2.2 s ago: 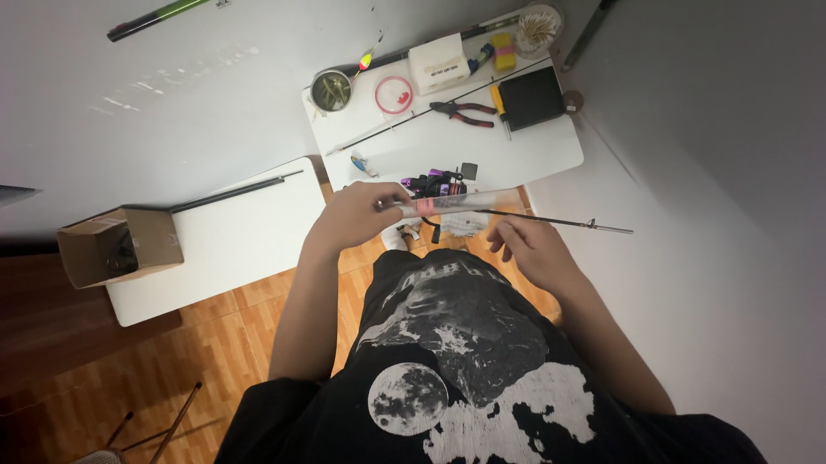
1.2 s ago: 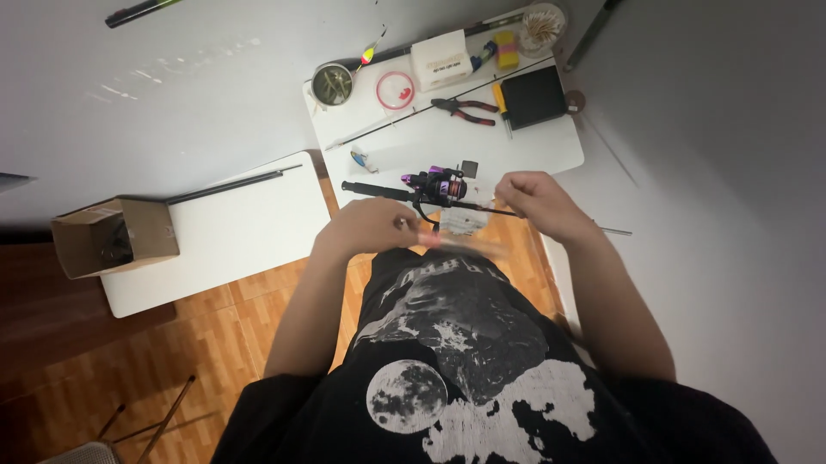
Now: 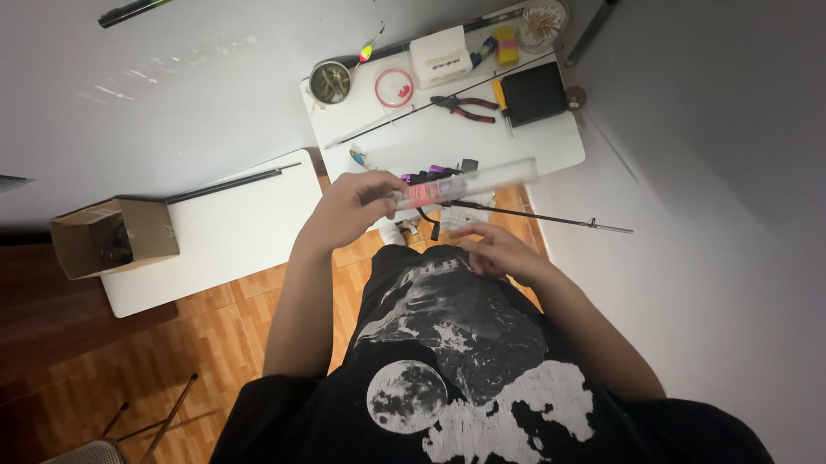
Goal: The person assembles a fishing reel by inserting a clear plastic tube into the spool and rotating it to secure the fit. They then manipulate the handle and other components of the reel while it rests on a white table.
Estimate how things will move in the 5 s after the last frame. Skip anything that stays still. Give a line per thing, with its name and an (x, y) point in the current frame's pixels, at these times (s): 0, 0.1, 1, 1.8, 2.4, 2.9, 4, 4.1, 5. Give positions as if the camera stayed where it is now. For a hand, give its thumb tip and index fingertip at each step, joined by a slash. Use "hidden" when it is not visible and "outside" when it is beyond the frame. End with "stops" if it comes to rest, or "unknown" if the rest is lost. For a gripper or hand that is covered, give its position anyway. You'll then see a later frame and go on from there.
clear plastic tube with pink band and blue label: (430, 192) (430, 200) (411, 243) (407, 235) (444, 200) (468, 210) (476, 206) (477, 205) (476, 192)
left hand: (392, 205)/(406, 193) (390, 210)/(407, 199) (380, 245)/(387, 236) (371, 240)/(387, 227) (433, 215)/(435, 200) (464, 212)/(444, 213) (470, 215)/(469, 202) (470, 213)/(472, 199) (481, 211)/(482, 182)
right hand: (464, 240)/(451, 242) (462, 246)/(456, 226) (617, 185)/(538, 174) (572, 202)/(557, 194) (541, 250)/(529, 251) (498, 226)/(505, 203) (507, 216)/(508, 202) (513, 205)/(512, 197) (532, 191)/(530, 180)

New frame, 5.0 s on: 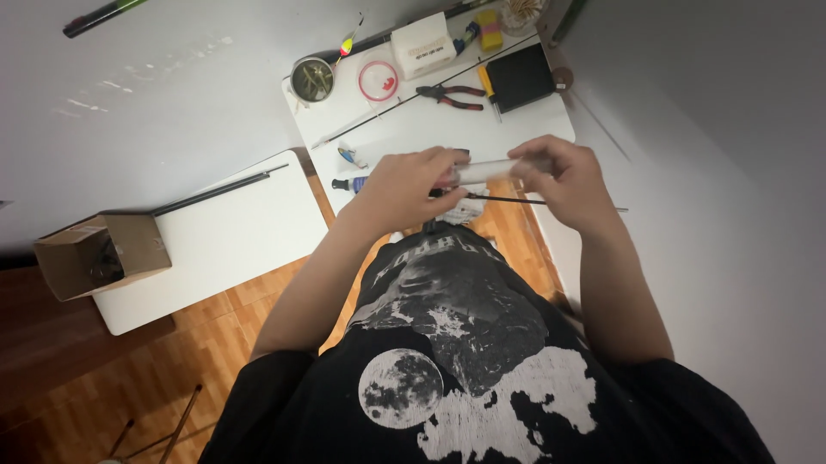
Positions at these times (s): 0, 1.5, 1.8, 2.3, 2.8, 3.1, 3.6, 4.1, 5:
left hand: (463, 193)/(463, 163) (460, 190)/(465, 168) (463, 198)/(464, 164) (461, 196)/(461, 166) (463, 190)/(460, 163) (461, 183)/(460, 169) (462, 187)/(461, 169) (464, 190)/(461, 175) (458, 197)/(454, 182)
right hand: (516, 171)/(514, 159) (529, 150)/(525, 145) (533, 156)/(532, 143) (535, 152)/(529, 147) (536, 152)/(540, 144) (535, 157)/(541, 138) (461, 238)/(461, 211) (478, 230)/(475, 224) (486, 235)/(476, 242)

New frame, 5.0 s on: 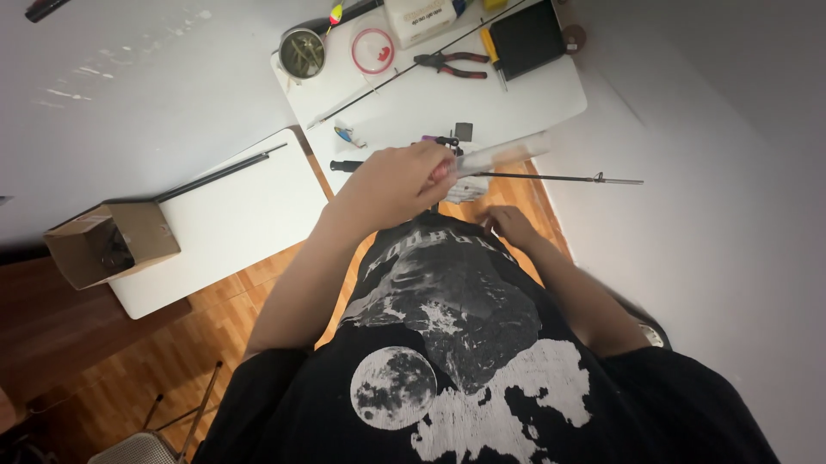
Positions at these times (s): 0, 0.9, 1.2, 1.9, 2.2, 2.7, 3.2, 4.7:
clear plastic tube with pink band and blue label: (456, 166) (460, 184) (463, 187) stops
left hand: (451, 181)/(447, 164) (462, 193)/(452, 180) (461, 194)/(450, 184) stops
right hand: (491, 215)/(480, 222) (483, 204)/(485, 207) (487, 232)/(495, 217) (464, 203)/(464, 185) (477, 194)/(475, 182) (496, 206)/(494, 207) (501, 205)/(506, 207) (490, 235)/(493, 230)

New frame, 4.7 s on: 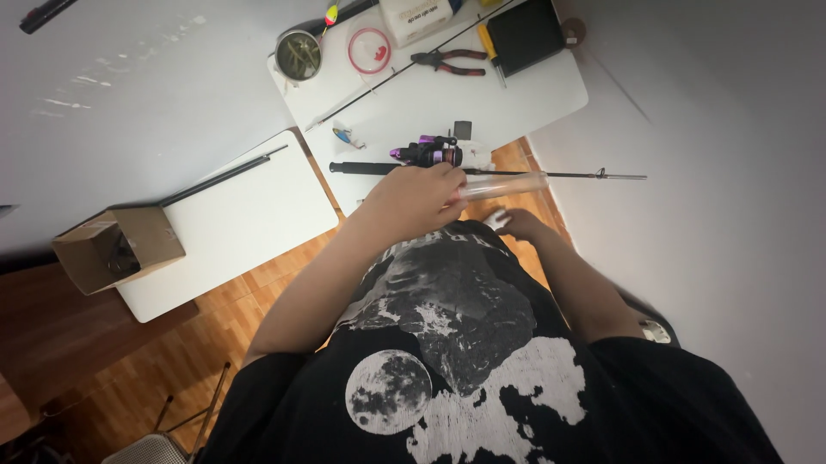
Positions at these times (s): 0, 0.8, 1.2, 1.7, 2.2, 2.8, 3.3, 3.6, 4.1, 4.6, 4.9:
clear plastic tube with pink band and blue label: (463, 192) (463, 192) (461, 192) (460, 189) (459, 189) (453, 185) (453, 174) (455, 172) (460, 170) stops
left hand: (462, 201)/(452, 189) (462, 204)/(450, 191) (459, 202)/(447, 190) (456, 200)/(448, 187) (456, 197)/(459, 186) (457, 194)/(451, 159) (464, 196)/(450, 159) (463, 191)/(451, 165) (460, 185)/(454, 162) (456, 184)/(453, 150) (462, 182)/(452, 159)
right hand: (496, 233)/(499, 228) (472, 192)/(471, 183) (494, 184)/(495, 189) (497, 213)/(495, 216) (548, 190)/(538, 176) (469, 198)/(481, 170) (492, 192)/(502, 158) (497, 198)/(510, 155) (510, 181)/(527, 153) (491, 175)/(501, 147) (492, 183)/(505, 150)

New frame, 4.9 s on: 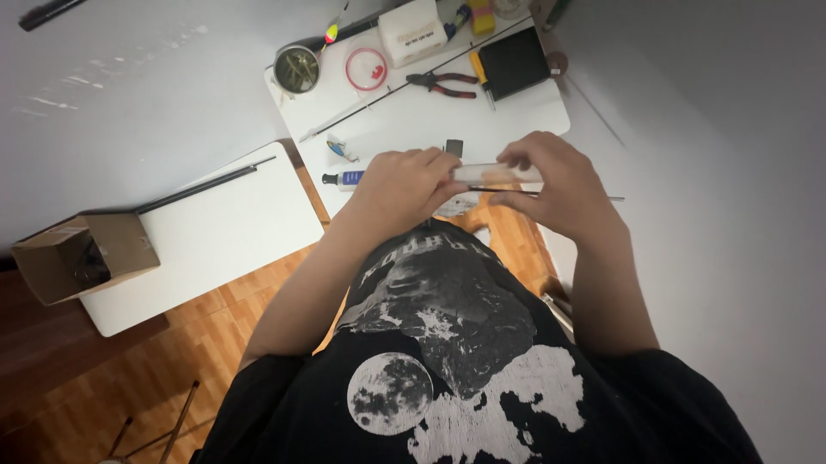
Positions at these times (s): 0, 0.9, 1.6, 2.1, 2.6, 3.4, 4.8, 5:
left hand: (463, 190)/(454, 168) (467, 197)/(463, 159) (463, 195)/(469, 150) (464, 199)/(469, 153) (467, 189)/(469, 157) stops
right hand: (491, 192)/(504, 161) (502, 192)/(518, 163) (510, 187)/(521, 159) (525, 177)/(528, 162) (524, 188)/(544, 151) (459, 217)/(460, 207) (455, 229)/(454, 215) (456, 228)/(452, 214)

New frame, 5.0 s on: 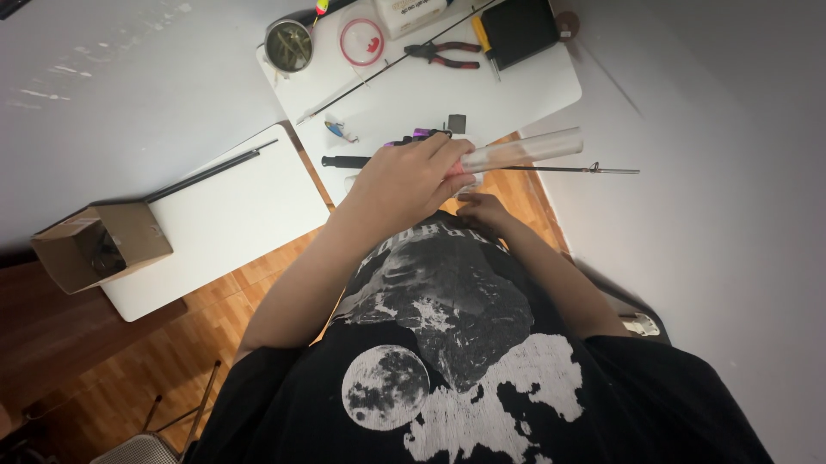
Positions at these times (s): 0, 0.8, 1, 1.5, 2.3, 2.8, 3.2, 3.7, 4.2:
left hand: (472, 181)/(467, 146) (475, 184)/(470, 149) (469, 184)/(461, 160) (466, 173)/(462, 163) (471, 183)/(456, 156) (474, 188)/(472, 141) (466, 172)/(459, 156) (475, 188)/(469, 136) (471, 194)/(468, 151)
right hand: (460, 213)/(457, 198) (490, 216)/(483, 208) (503, 211)/(490, 208) (560, 168)/(569, 117) (505, 196)/(522, 152) (505, 188)/(519, 158) (506, 184)/(522, 154) (504, 177)/(520, 150) (502, 185)/(517, 158)

